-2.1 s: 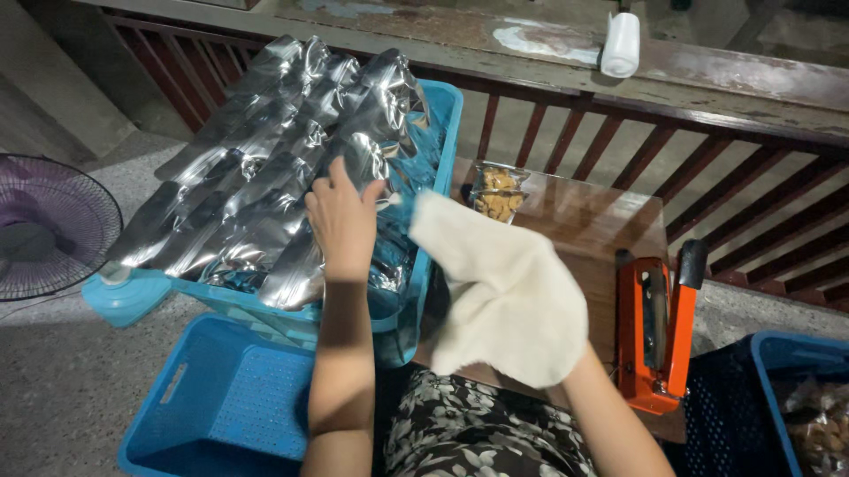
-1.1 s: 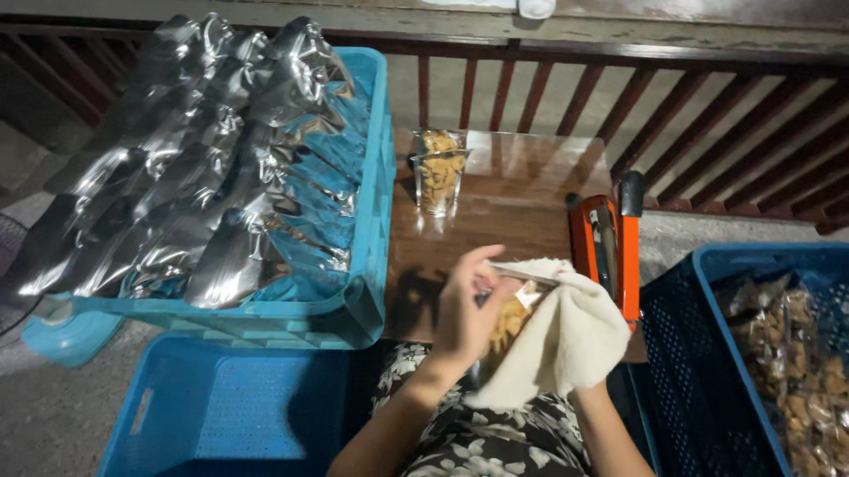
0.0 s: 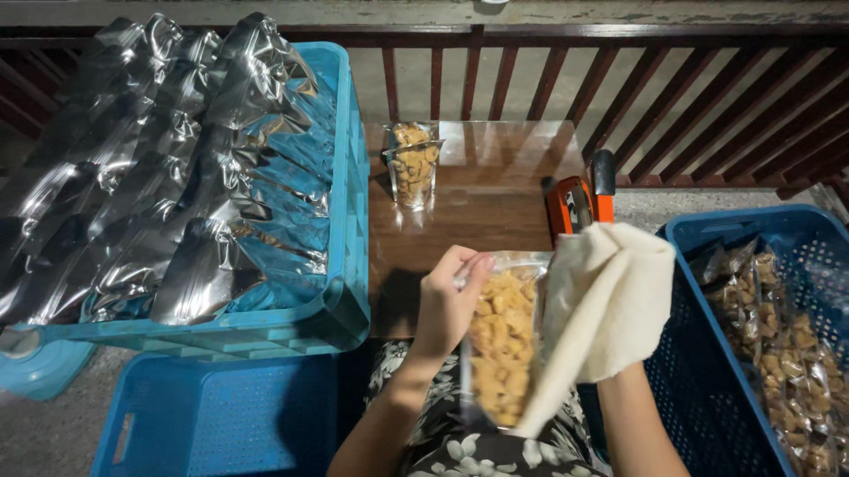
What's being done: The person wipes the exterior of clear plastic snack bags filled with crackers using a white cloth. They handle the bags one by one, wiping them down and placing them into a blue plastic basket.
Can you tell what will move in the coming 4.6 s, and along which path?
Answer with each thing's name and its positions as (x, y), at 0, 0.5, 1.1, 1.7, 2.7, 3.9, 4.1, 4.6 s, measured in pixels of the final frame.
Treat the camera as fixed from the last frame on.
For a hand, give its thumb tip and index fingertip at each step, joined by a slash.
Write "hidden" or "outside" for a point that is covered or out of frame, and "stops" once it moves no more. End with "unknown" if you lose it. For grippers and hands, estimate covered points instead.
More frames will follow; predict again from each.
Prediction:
white cloth: (604, 307) (680, 310) (541, 314) (525, 328) (547, 263) (508, 291) (501, 292) (526, 267)
clear and silver cracker bag: (504, 338) (477, 351) (478, 375) (482, 395) (476, 341) (466, 349) (463, 348) (474, 289)
left hand: (489, 261)/(482, 262) (477, 257)/(481, 259) (486, 278)/(493, 266) (471, 281)/(488, 269) (447, 251)/(454, 237) (463, 252)/(471, 251) (460, 247)/(465, 250) (421, 208)/(427, 214)
right hand: (584, 268)/(584, 246) (590, 286)/(590, 251) (519, 312)/(513, 268) (510, 325)/(497, 285) (546, 249)/(550, 221) (512, 270)/(506, 255) (500, 269)/(495, 254) (515, 243)/(496, 236)

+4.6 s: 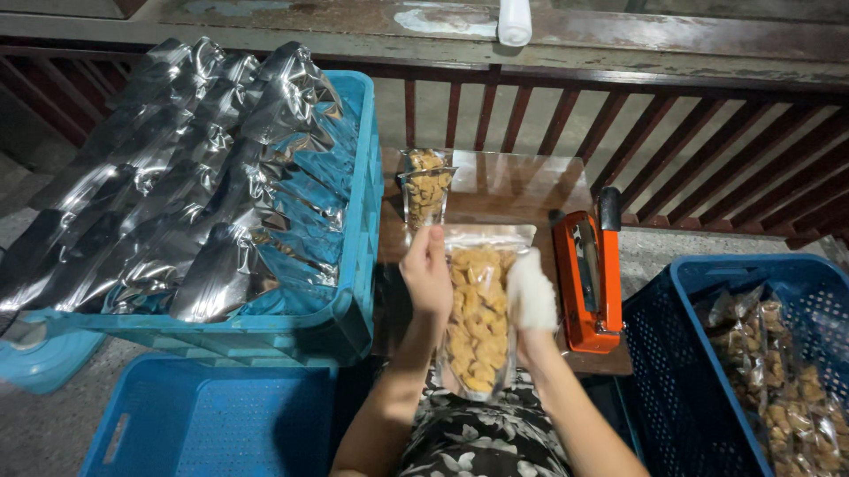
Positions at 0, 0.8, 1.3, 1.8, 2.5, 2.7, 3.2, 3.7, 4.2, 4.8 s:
white cloth: (532, 294) (470, 292) (500, 260) (501, 271) (499, 324) (508, 297) (473, 282) (471, 304) (480, 316) (455, 276)
clear and silver cracker bag: (480, 311) (449, 252) (465, 266) (468, 259) (475, 240) (441, 255) (470, 229) (450, 236) (452, 260) (434, 200)
left hand: (435, 230)/(440, 235) (433, 271)/(466, 273) (474, 319)/(474, 256) (476, 289)/(477, 262) (424, 229)/(446, 234) (403, 241)/(432, 232) (436, 260)/(447, 225) (426, 230)/(423, 207) (458, 241)/(463, 235) (417, 193)/(407, 189)
right hand: (522, 270)/(504, 262) (451, 296)/(454, 249) (484, 258)/(509, 230) (474, 280)/(490, 241) (524, 306)/(531, 280) (492, 350)/(483, 314) (449, 301)/(476, 241) (464, 309)/(494, 262) (477, 269)/(474, 264) (447, 232)/(451, 188)

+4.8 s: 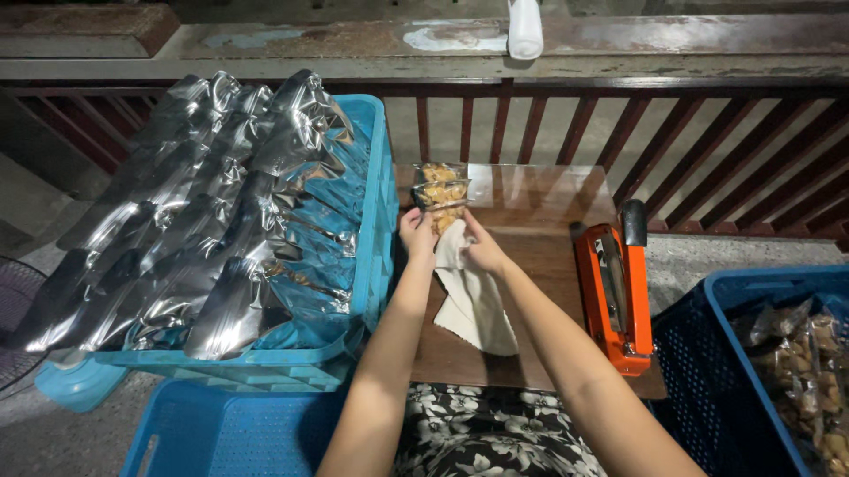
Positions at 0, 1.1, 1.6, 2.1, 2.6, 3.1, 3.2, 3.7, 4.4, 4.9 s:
white cloth: (471, 294) (430, 255) (406, 229) (500, 234) (546, 366) (541, 361) (540, 362) (541, 367) (523, 380) (512, 404)
clear and silver cracker bag: (447, 219) hidden hidden hidden (437, 245) stops
clear and silver cracker bag: (292, 136) (292, 136) (321, 154) (456, 202) (490, 376) (490, 375) (489, 378) (490, 382) (482, 409) (479, 425)
left hand: (429, 211)/(420, 207) (367, 179)/(372, 169) (303, 147)/(308, 155) (481, 245)/(459, 218) (493, 296)/(494, 303) (490, 310)/(496, 310) (489, 313)/(495, 312) (487, 312)/(490, 314) (487, 338)/(485, 327) (478, 348)/(496, 328)
right hand: (461, 249)/(464, 204) (451, 216)/(452, 211) (428, 171)/(396, 166) (498, 233)/(508, 202) (547, 333)/(544, 315) (543, 337)/(541, 316) (543, 339)/(541, 316) (547, 350)/(550, 325) (514, 377)/(523, 328) (518, 381)/(489, 348)

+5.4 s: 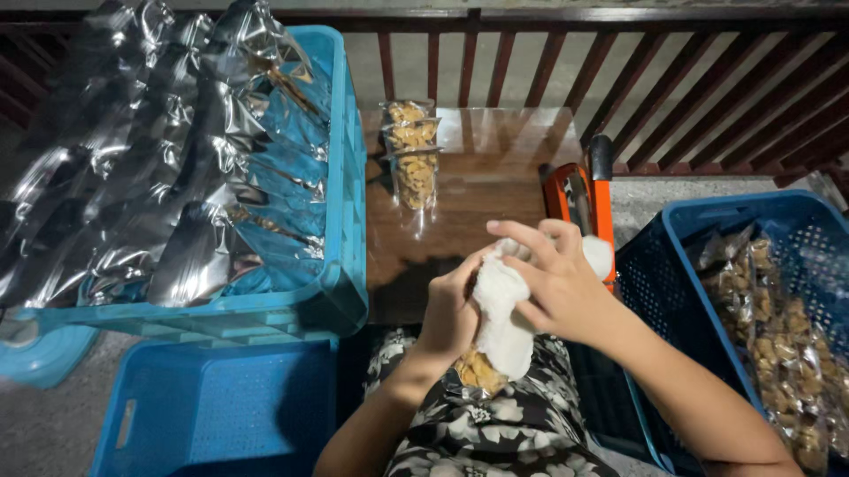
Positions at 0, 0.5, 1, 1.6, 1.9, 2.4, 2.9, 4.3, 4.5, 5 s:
white cloth: (504, 311) (526, 292) (520, 303) (508, 272) (516, 270) (514, 251) (501, 273) (490, 244) (482, 261) (495, 292)
clear and silver cracker bag: (478, 342) (487, 331) (473, 345) (465, 322) (465, 313) (464, 280) (474, 240) (436, 217) (429, 216) (435, 205)
left hand: (493, 272)/(496, 245) (474, 259)/(487, 248) (509, 267)/(501, 250) (468, 234)/(484, 222) (473, 230)/(487, 218) (458, 196)/(458, 202) (430, 179)/(413, 169) (441, 259)/(433, 236) (437, 257)/(413, 237) (400, 225)/(444, 196)
right hand: (519, 299)/(499, 262) (542, 276)/(532, 245) (519, 286)/(501, 225) (517, 262)/(522, 246) (529, 265)/(523, 241) (527, 246)/(522, 218) (499, 270)/(499, 247) (451, 232)/(463, 184) (451, 249)/(481, 202) (471, 275)/(465, 268)

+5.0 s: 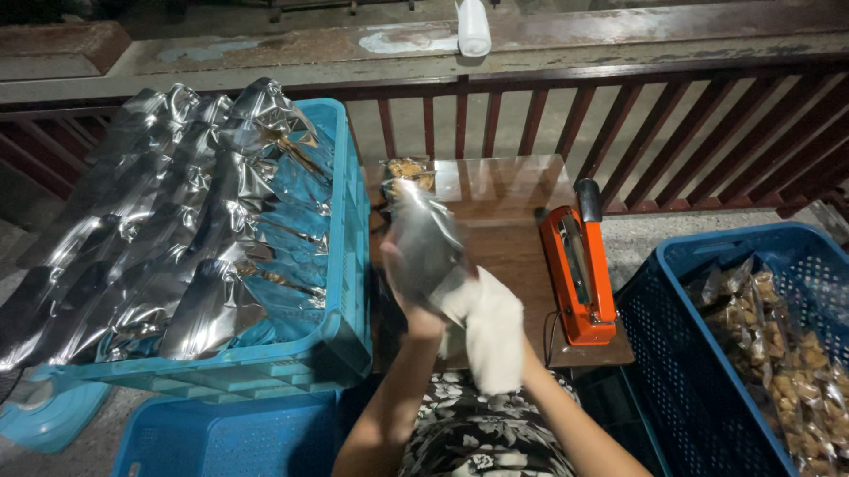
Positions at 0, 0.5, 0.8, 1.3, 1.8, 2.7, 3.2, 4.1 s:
white cloth: (488, 327) (505, 353) (511, 327) (516, 326) (476, 317) (493, 318) (488, 341) (467, 336)
clear and silver cracker bag: (427, 245) (506, 260) (433, 249) (452, 235) (458, 229) (469, 245) (438, 242) (446, 257)
left hand: (394, 264)/(434, 237) (537, 300)/(478, 245) (434, 280)/(409, 236) (430, 259)/(391, 237) (437, 257)/(465, 240) (449, 295)/(459, 247) (429, 262)/(429, 243) (445, 275)/(422, 243)
right hand: (465, 311)/(459, 304) (501, 290)/(492, 272) (490, 317)/(487, 288) (498, 311)/(507, 276) (464, 308)/(488, 257) (462, 260)/(474, 239) (459, 320)/(488, 268) (440, 269)/(471, 233)

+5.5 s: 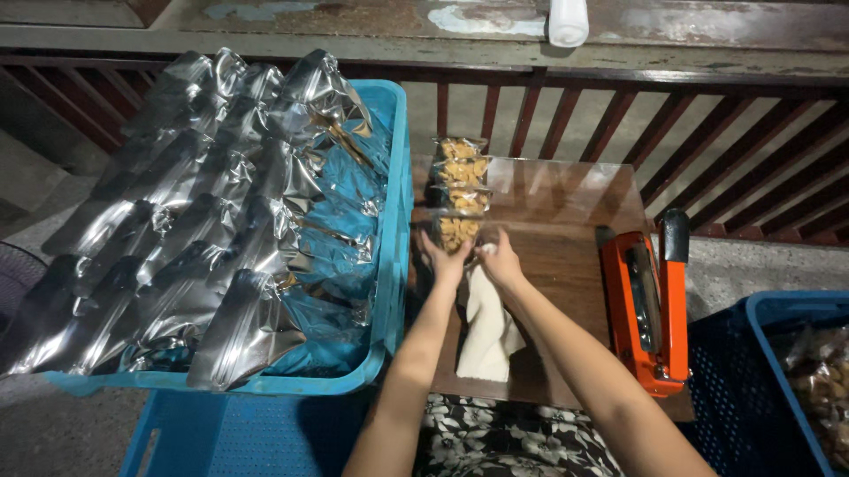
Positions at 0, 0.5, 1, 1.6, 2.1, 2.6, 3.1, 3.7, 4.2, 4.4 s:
white cloth: (487, 325) (503, 292) (477, 217) (354, 99) (388, 134) (483, 211) (594, 385) (585, 395) (585, 402) (590, 404)
clear and silver cracker bag: (320, 90) (320, 90) (320, 90) (324, 80) (368, 107) (435, 173) (511, 411) outside outside outside
left hand: (470, 241)/(419, 227) (478, 273)/(479, 265) (392, 133)/(377, 134) (325, 145)/(295, 127) (326, 154)/(295, 127) (378, 131)/(361, 100) (496, 309)/(507, 317) (539, 382)/(536, 364) (549, 397)/(561, 368) (552, 395)/(566, 371)
right hand: (475, 247)/(500, 223) (530, 311)/(526, 303) (517, 178)/(487, 174) (330, 124)/(337, 89) (366, 95)/(380, 93) (518, 145)/(517, 124) (606, 339)/(581, 329) (563, 465)/(571, 388) (583, 396)/(578, 369) (583, 419)/(564, 392)

